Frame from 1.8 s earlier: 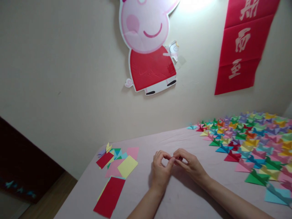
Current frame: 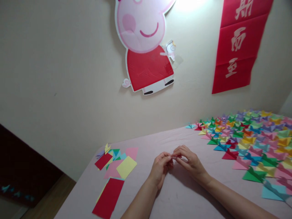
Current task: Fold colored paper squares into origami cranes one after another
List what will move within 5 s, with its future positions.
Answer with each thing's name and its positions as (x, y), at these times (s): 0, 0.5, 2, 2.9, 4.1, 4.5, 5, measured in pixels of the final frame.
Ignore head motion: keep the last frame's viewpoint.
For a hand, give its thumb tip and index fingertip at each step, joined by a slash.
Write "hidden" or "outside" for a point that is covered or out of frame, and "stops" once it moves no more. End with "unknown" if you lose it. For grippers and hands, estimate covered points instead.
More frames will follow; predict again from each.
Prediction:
left hand: (173, 158)/(171, 159) (172, 158)/(173, 160) (167, 155)/(168, 161) (172, 157)/(172, 160) (171, 157)/(166, 158) (171, 159)/(165, 153) (176, 162)/(176, 167)
right hand: (174, 156)/(173, 159) (173, 155)/(175, 159) (177, 160)/(171, 160) (173, 156)/(178, 153) (171, 156)/(173, 153) (171, 156)/(175, 159) (172, 156)/(176, 161)

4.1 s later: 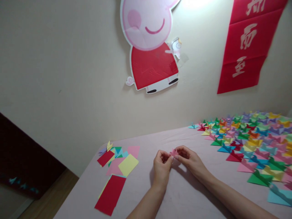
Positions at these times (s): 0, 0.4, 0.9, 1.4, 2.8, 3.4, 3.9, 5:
pink origami crane: (174, 155) (175, 156) (176, 161) (176, 160) (175, 158) (174, 156) (174, 157) (195, 130)
left hand: (173, 156)/(168, 157) (173, 158)/(168, 153) (178, 161)/(179, 167) (179, 164)/(179, 169) (179, 161)/(175, 165) (177, 158)/(173, 163) (176, 160)/(176, 163) (173, 160)/(177, 162)
right hand: (174, 155)/(175, 153) (174, 156)/(177, 159) (175, 155)/(178, 161) (175, 155)/(178, 160) (175, 153)/(176, 159) (177, 152)/(180, 156) (175, 155)/(176, 160) (197, 127)/(199, 130)

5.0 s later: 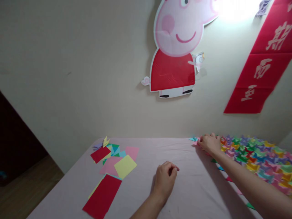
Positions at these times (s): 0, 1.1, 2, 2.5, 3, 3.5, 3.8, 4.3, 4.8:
pink paper square: (110, 166) (110, 166) (110, 166) (110, 166) (110, 166) (110, 166) (110, 166) (121, 158) (123, 156)
left hand: (175, 169)/(179, 173) (175, 171)/(180, 174) (125, 174)/(124, 162) (111, 175)/(111, 162) (120, 153)/(118, 152) (116, 158)/(114, 155) (120, 149)/(116, 152) (120, 147)/(120, 148) (123, 149)/(120, 148)
right hand: (200, 140)/(201, 144) (195, 137)/(195, 136) (179, 172)/(175, 171) (176, 175)/(173, 173) (177, 177)/(173, 175) (179, 177)/(174, 174) (176, 177)/(173, 176) stops

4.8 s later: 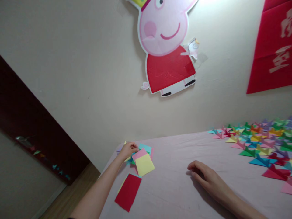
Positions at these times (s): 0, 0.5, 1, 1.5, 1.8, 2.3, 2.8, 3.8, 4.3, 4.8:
green paper square: (135, 154) (135, 144) (186, 165) (199, 173) (200, 174) (198, 174) (193, 176) (203, 192) (203, 189) (203, 188)
pink paper square: (140, 156) (138, 149) (177, 160) (196, 167) (198, 169) (193, 177) (190, 181) (136, 179) stops
left hand: (139, 151)/(137, 150) (132, 140)/(132, 142) (189, 176)/(189, 177) (200, 190)/(199, 182) (190, 169)/(192, 164) (190, 163)/(191, 164) (185, 168)/(185, 168) (186, 210)/(191, 194) (204, 205)/(203, 206) (208, 218)/(206, 207)
right hand: (192, 173)/(190, 173) (193, 172)/(190, 172) (195, 172)/(190, 171) (208, 181)/(209, 185) (205, 191)/(198, 180) (208, 196)/(200, 184) (205, 188)/(201, 191) (216, 197)/(216, 206) (211, 193)/(222, 201) (208, 183)/(206, 181)

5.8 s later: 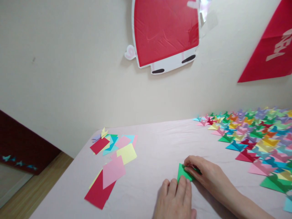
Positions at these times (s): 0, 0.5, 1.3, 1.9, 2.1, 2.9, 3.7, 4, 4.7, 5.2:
green paper square: (183, 173) (183, 173) (186, 173) (188, 174) (187, 174) (186, 174) (189, 180) (189, 177) (181, 173) (182, 177)
left hand: (192, 205)/(189, 181) (194, 206)/(188, 182) (194, 206)/(189, 182) (199, 207)/(188, 183) (199, 213)/(192, 186) (190, 205)/(180, 194) (184, 217)/(182, 174) outside/(185, 182) (183, 208)/(175, 173) (179, 205)/(179, 191)
right hand: (187, 167)/(186, 169) (187, 168)/(186, 172) (199, 177)/(188, 168) (214, 174)/(195, 159) (200, 169)/(191, 160) (194, 173)/(188, 166) (194, 176)/(192, 183) (202, 169)/(192, 174) (189, 179)/(191, 187) (188, 181)/(189, 186)

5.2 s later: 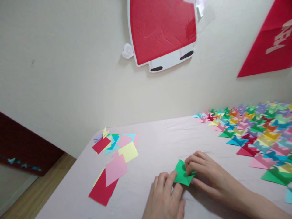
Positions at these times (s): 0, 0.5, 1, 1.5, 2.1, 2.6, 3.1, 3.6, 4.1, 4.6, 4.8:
left hand: (181, 200)/(180, 187) (178, 198)/(182, 177) (177, 196)/(183, 175) (183, 196)/(182, 175) (192, 201)/(185, 175) (192, 202)/(184, 178) (191, 203)/(185, 180) (184, 176)/(180, 172) (173, 178)/(175, 170) (164, 184)/(170, 166) (172, 183)/(175, 164)
right hand: (189, 177)/(190, 181) (188, 168)/(195, 178) (186, 164)/(189, 170) (186, 163)/(187, 167) (187, 168)/(186, 168) (190, 174)/(184, 169) (207, 178)/(193, 166) (196, 175)/(189, 169) (197, 175)/(190, 168) (195, 176)/(188, 168) (196, 179)/(189, 169)

